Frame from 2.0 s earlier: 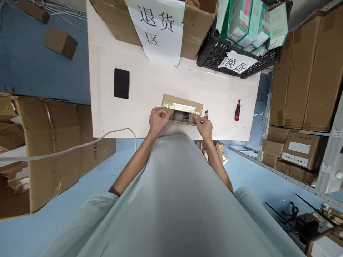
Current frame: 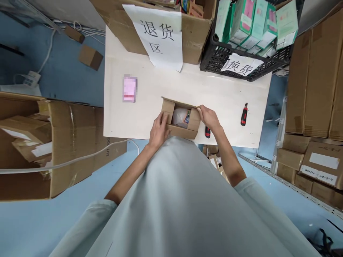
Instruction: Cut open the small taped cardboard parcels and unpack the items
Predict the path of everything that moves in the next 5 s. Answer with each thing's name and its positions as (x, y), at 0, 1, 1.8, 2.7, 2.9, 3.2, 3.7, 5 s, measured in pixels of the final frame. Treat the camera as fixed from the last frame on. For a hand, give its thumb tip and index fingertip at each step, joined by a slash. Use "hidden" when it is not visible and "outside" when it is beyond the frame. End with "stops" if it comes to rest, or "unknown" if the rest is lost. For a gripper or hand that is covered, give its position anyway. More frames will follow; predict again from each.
taped cardboard parcel with flaps: (181, 119) (180, 116) (180, 117) (174, 112) stops
white translucent wrapping bag: (181, 116) (181, 116) (181, 116) (188, 116) (189, 115) (193, 117) (187, 116) (222, 129)
left hand: (171, 129)/(169, 115) (177, 124)/(181, 122) (165, 121)/(162, 109) (193, 120)/(191, 116) (192, 120)/(190, 116) (183, 119)/(184, 113) (179, 117)/(181, 110) (218, 128)/(220, 121)
right hand: (195, 109)/(195, 110) (185, 116)/(181, 116) (190, 134)/(198, 119) (191, 131)/(195, 115) (191, 131)/(194, 115) (190, 132)/(194, 116) (190, 131)/(194, 116) (226, 127)/(226, 124)

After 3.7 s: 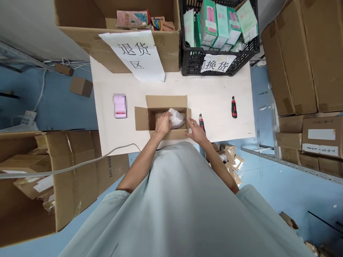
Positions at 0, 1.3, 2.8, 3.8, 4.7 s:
taped cardboard parcel with flaps: (166, 119) (165, 118) (146, 100) (141, 93) (141, 93)
white translucent wrapping bag: (175, 119) (214, 124) (210, 127) (212, 124) (223, 120)
left hand: (170, 121)/(172, 115) (210, 125)/(211, 117) unknown
right hand: (185, 133)/(186, 118) (218, 122)/(218, 119) (168, 98)/(172, 103) (212, 122)/(220, 116) (226, 111)/(225, 105)

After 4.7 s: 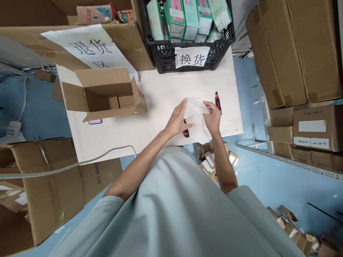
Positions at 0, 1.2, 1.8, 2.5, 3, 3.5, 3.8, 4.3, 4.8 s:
white translucent wrapping bag: (196, 120) (95, 90) (104, 97) (114, 98) stops
flat orange illustrated packet: hidden (180, 123) (180, 123) (193, 118) (196, 113) (150, 108) (126, 107) (99, 104) (66, 110)
left hand: (195, 124)/(188, 99) (95, 102)/(86, 80) (99, 103)/(102, 96) (169, 121)/(171, 118) (168, 120)/(171, 117) (148, 113)/(155, 114) (126, 114)/(138, 114) (110, 120)/(122, 110) (68, 120)/(94, 120)
right hand: (200, 110)/(199, 103) (100, 98)/(96, 91) (112, 104)/(121, 102) (191, 126)/(198, 120) (196, 119)/(196, 119) (154, 109)/(155, 109) (140, 108)/(148, 100) (107, 107)/(119, 105) (81, 111)/(101, 102)

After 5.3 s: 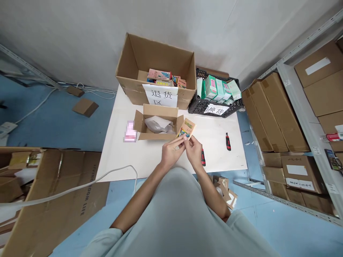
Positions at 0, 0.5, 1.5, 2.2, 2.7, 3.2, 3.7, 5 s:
taped cardboard parcel with flaps: (159, 124) (159, 124) (159, 124) (159, 124) (159, 124) (159, 124) (159, 124) (263, 198)
flat orange illustrated packet: (186, 131) (188, 137) (191, 134) (192, 136) (179, 158) (182, 46) hidden hidden
left hand: (187, 142)/(188, 139) (183, 137)/(177, 132) (182, 136)/(175, 137) (185, 133)/(179, 139) (174, 151)/(172, 153) (161, 73)/(156, 62) (139, 121)/(130, 119) (255, 186)/(249, 178)
right hand: (183, 136)/(182, 134) (193, 137)/(188, 135) (196, 137)/(193, 129) (198, 134)/(196, 140) (185, 156)/(184, 158) (194, 89)/(192, 79) (181, 127)/(183, 128) (284, 242)/(269, 226)

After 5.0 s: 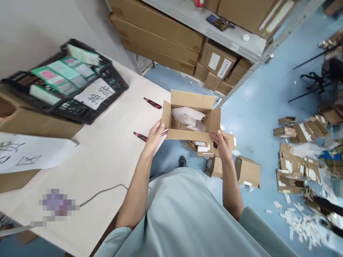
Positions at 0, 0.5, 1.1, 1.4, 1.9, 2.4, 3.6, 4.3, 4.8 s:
taped cardboard parcel with flaps: (190, 118) (233, 135) hidden hidden hidden hidden hidden hidden hidden
left hand: (165, 122)/(167, 118) (216, 133)/(214, 129) (179, 139)/(178, 139) (148, 161)/(150, 159) outside outside outside outside outside
right hand: (218, 131)/(212, 129) (254, 146)/(250, 145) (192, 129)/(190, 130) (161, 149)/(161, 147) outside/(86, 246) outside outside outside outside

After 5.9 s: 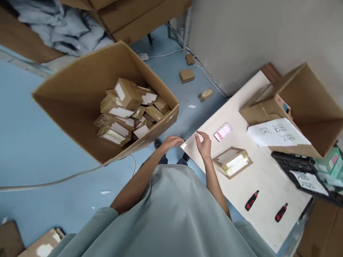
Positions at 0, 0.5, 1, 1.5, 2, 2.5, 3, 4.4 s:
chunky brown parcel with white label: (128, 94) (128, 94) (124, 94) (122, 93) (105, 107) (174, 121) (255, 173) (184, 150)
left hand: (183, 139)/(184, 142) (117, 119)/(121, 122) (134, 101)/(126, 100) (126, 99)/(122, 99) unknown
right hand: (196, 134)/(195, 132) (140, 113)/(141, 114) (141, 105)/(145, 105) (134, 101)/(138, 102) (109, 102)/(118, 97) (182, 143)/(180, 127) (250, 185)/(243, 173) (129, 127)/(129, 127)

